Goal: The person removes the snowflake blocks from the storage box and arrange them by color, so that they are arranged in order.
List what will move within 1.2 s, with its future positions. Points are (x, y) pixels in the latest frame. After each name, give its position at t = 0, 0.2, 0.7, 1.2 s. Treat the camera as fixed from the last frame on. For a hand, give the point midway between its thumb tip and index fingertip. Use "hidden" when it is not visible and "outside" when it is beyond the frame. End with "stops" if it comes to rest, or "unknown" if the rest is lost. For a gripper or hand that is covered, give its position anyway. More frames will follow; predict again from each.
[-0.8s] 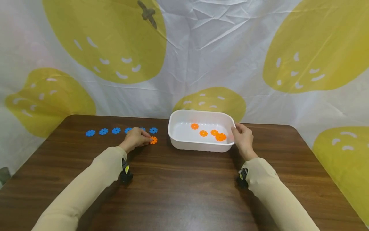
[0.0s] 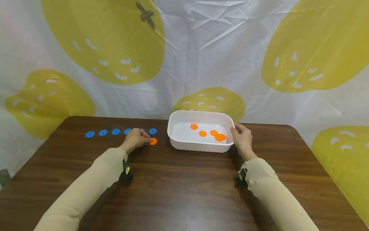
left hand: (155, 139) (155, 139) (161, 126) (179, 118)

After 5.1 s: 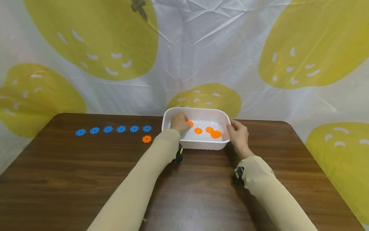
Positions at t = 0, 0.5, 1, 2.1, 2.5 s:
orange snowflake block: (190, 123) (191, 123) (190, 123) (194, 118) (194, 116)
left hand: (191, 124) (191, 123) (191, 123) (196, 117) (195, 116)

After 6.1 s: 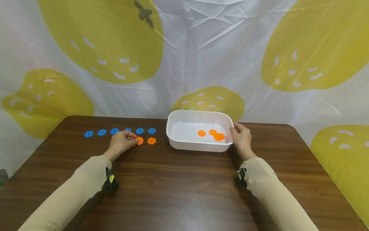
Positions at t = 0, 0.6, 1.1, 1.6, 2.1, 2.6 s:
left hand: (142, 138) (143, 139) (143, 139) (142, 139) (145, 132) (170, 123)

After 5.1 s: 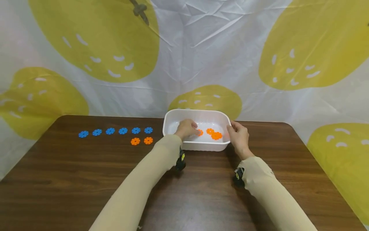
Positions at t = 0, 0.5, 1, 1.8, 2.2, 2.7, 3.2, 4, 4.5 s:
orange snowflake block: (199, 133) (199, 133) (199, 131) (200, 131) (200, 132) (200, 129) (201, 126) (202, 120) (197, 121)
left hand: (200, 130) (200, 131) (200, 131) (200, 130) (201, 131) (201, 128) (202, 124) (203, 120) (199, 120)

